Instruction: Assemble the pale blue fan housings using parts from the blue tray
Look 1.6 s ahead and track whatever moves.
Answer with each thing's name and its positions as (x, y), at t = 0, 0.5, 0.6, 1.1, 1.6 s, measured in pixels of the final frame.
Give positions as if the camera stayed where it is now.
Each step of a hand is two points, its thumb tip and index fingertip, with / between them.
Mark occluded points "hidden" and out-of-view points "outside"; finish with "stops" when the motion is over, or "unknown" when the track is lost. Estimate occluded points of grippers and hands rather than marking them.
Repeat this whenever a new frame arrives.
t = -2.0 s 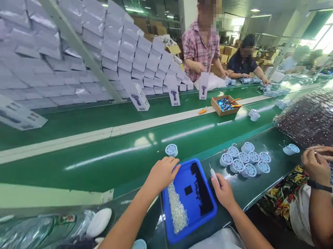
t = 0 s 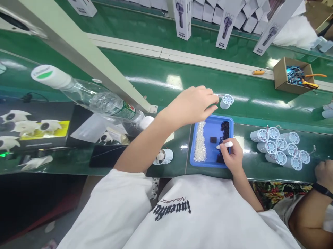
pale blue fan housing: (164, 156) (164, 156) (164, 156) (165, 150) (195, 138)
white pen-shaped screwdriver: (225, 145) (227, 145) (227, 144) (223, 135) (223, 151)
left hand: (215, 105)/(213, 107) (188, 145)/(191, 141) (180, 157)/(183, 147) (165, 154)/(154, 146) (190, 134)/(192, 132)
right hand: (222, 144)/(223, 146) (223, 142)/(224, 144) (223, 142)/(224, 144) (218, 136)/(219, 136) (223, 156)/(226, 150)

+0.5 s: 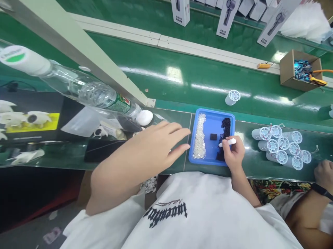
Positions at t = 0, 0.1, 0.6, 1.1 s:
pale blue fan housing: (165, 151) (165, 151) (163, 147) (195, 135)
white pen-shaped screwdriver: (228, 142) (228, 142) (223, 132) (224, 150)
left hand: (187, 143)/(190, 138) (178, 154)/(182, 144) (163, 151)/(150, 142) (189, 131)/(192, 129)
right hand: (224, 140)/(225, 142) (224, 140)/(224, 141) (219, 134)/(219, 133) (224, 155)/(227, 149)

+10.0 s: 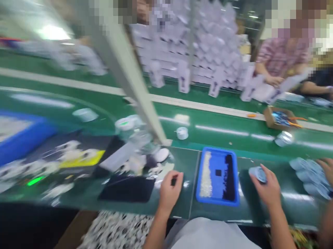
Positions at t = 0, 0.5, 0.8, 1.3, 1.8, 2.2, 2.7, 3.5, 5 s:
pale blue fan housing: (258, 174) (266, 180) (258, 176) hidden hidden hidden hidden hidden hidden
pale blue fan housing: (182, 133) (182, 133) (182, 133) (182, 133) (195, 135) (197, 138) (200, 116) (202, 114) (218, 127)
white pen-shaped screwdriver: hidden hidden hidden (255, 177) (241, 174) (242, 163) (242, 177) (225, 185) (239, 162)
left hand: (181, 174)/(181, 179) (178, 174)/(171, 175) (180, 173)/(174, 175) (191, 154)/(189, 156) (200, 137)/(198, 133) (199, 142)/(199, 135) (200, 114)/(191, 112) (194, 107)/(197, 111) (220, 120)/(219, 123)
right hand: (254, 176)/(260, 167) (258, 181)/(270, 167) (252, 179)/(260, 166) (252, 181)/(255, 170) (239, 180)/(239, 166) (240, 169)/(241, 164) (242, 177)/(242, 175) (223, 184)/(222, 181) (237, 165)/(238, 161)

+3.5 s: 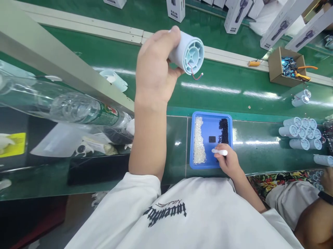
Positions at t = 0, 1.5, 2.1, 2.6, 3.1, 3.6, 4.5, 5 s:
pale blue fan housing: (186, 52) (218, 76) (237, 89) (255, 94) (280, 122) (223, 81) (214, 98) (214, 98)
pale blue fan housing: (114, 80) (114, 80) (114, 80) (114, 80) (114, 80) (114, 80) (170, 87) (177, 76)
white pen-shaped screwdriver: (220, 151) (242, 132) (248, 126) (241, 127) (227, 141) (223, 125) (216, 138) (217, 138)
left hand: (166, 30)/(174, 40) (219, 66)/(217, 72) (233, 79)/(227, 84) (241, 86)/(229, 92) (243, 85)/(219, 115) (224, 92)/(212, 78) (178, 95)/(176, 84) (179, 86)/(178, 71)
right hand: (217, 152)/(216, 148) (238, 135)/(241, 131) (246, 129)/(248, 122) (238, 130)/(235, 122) (223, 146)/(208, 146) (221, 129)/(218, 122) (213, 136)/(212, 137) (213, 137)/(214, 137)

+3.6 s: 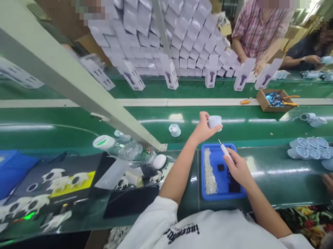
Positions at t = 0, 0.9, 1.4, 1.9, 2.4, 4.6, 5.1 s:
pale blue fan housing: (215, 122) (211, 134) stops
pale blue fan housing: (175, 130) (184, 129) (187, 123) (191, 121) (193, 118) hidden (228, 154)
white pen-shaped screwdriver: (226, 151) (222, 165) (223, 164) (223, 165) (238, 157) hidden (225, 172)
left hand: (221, 127)/(211, 119) (189, 133)/(187, 125) (189, 127)/(188, 119) (198, 124)/(194, 114) (201, 121)/(191, 103) unknown
right hand: (224, 156)/(222, 150) (219, 162)/(220, 164) (219, 163)/(221, 164) (219, 164)/(220, 164) (234, 155)/(234, 155) unknown

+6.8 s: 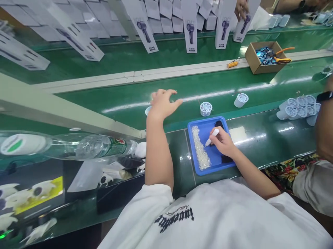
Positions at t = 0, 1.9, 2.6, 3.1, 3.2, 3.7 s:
pale blue fan housing: (149, 111) (164, 92) (196, 90) (209, 97) (210, 97) (206, 100)
white pen-shaped screwdriver: (212, 137) (272, 138) (218, 136) (236, 118) (236, 118) (225, 122)
left hand: (181, 102)/(178, 96) (172, 91)/(151, 83) (192, 75)/(190, 83) (210, 88)/(205, 94) (211, 87)/(205, 94) (214, 91)/(204, 100)
right hand: (209, 136)/(210, 136) (272, 135)/(271, 133) (215, 136)/(214, 135) (237, 123)/(240, 118) (237, 123)/(239, 119) (223, 127)/(220, 123)

